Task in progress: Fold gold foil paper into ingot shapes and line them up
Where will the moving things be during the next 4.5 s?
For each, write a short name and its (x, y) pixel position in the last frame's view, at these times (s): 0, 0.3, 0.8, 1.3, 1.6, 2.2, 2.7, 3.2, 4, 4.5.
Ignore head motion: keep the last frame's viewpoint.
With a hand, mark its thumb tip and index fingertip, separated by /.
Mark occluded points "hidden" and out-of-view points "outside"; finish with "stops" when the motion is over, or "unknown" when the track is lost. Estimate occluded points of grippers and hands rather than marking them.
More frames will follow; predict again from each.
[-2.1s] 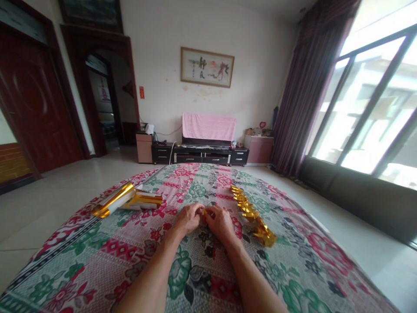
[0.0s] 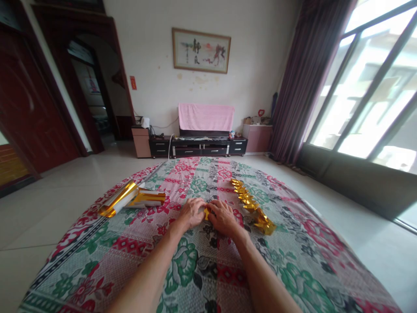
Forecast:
gold foil paper sheet: (207, 213) (206, 211) (206, 211) (202, 212) (203, 210) (207, 210) (207, 211) (206, 212) (208, 203) (208, 205)
left hand: (203, 212)/(208, 207) (202, 212)/(206, 200) (199, 207)/(205, 200) (195, 204)/(202, 203) (196, 206)/(202, 205) (202, 206)/(206, 207) (202, 208)/(207, 207) (199, 207)/(205, 198) (200, 201)/(202, 197) (202, 202)/(205, 198)
right hand: (211, 214)/(206, 207) (211, 214)/(206, 207) (213, 214)/(203, 209) (203, 223)/(203, 214) (209, 220)/(203, 212) (215, 206)/(210, 206) (213, 210)/(214, 210) (213, 210)/(211, 210) (218, 201)/(216, 196) (218, 198)/(216, 195)

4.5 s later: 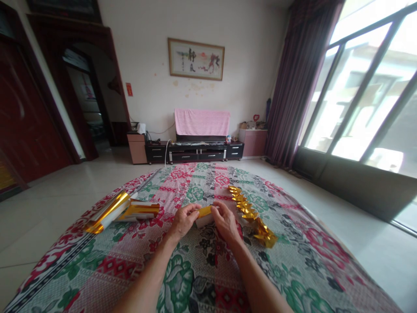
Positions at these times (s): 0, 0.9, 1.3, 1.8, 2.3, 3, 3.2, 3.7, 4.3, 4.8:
left hand: (198, 212)/(201, 208) (196, 215)/(202, 213) (198, 219)/(205, 219) (197, 219)/(206, 220) (196, 220)/(202, 223) (195, 224)/(202, 225) stops
right hand: (214, 207)/(213, 204) (214, 212)/(213, 205) (214, 216)/(209, 209) (211, 217)/(205, 218) (210, 219)/(205, 221) (210, 229)/(202, 223) (214, 225)/(205, 220) (216, 220)/(208, 217) (213, 223)/(204, 219) (207, 213)/(206, 217)

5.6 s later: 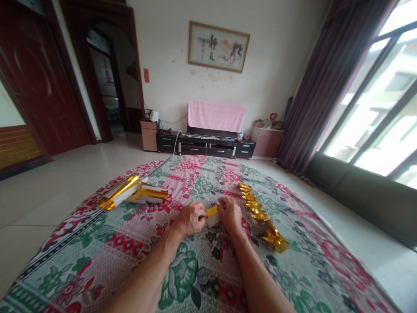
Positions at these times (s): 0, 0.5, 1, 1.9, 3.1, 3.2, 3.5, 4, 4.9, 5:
right hand: (221, 204)/(218, 202) (215, 227)/(207, 220) (212, 222)/(208, 220) (214, 222)/(209, 222) (213, 217)/(211, 218) (213, 216)/(211, 218) stops

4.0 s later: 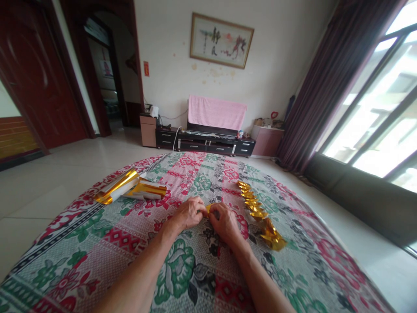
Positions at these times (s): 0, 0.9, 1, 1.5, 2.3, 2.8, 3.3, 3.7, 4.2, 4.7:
left hand: (200, 213)/(207, 216) (203, 214)/(207, 216) (205, 214)/(207, 216) (204, 213)/(206, 214) (201, 213)/(206, 214) (205, 213)/(206, 215) (203, 212)/(207, 214) (206, 210)/(210, 210) stops
right hand: (213, 214)/(210, 214) (215, 215)/(208, 215) (215, 215)/(209, 215) (216, 214)/(209, 214) (216, 216)/(208, 214) (219, 208)/(213, 200) (220, 208)/(215, 206) (221, 208)/(215, 205) (224, 208)/(218, 207) (224, 210)/(219, 208)

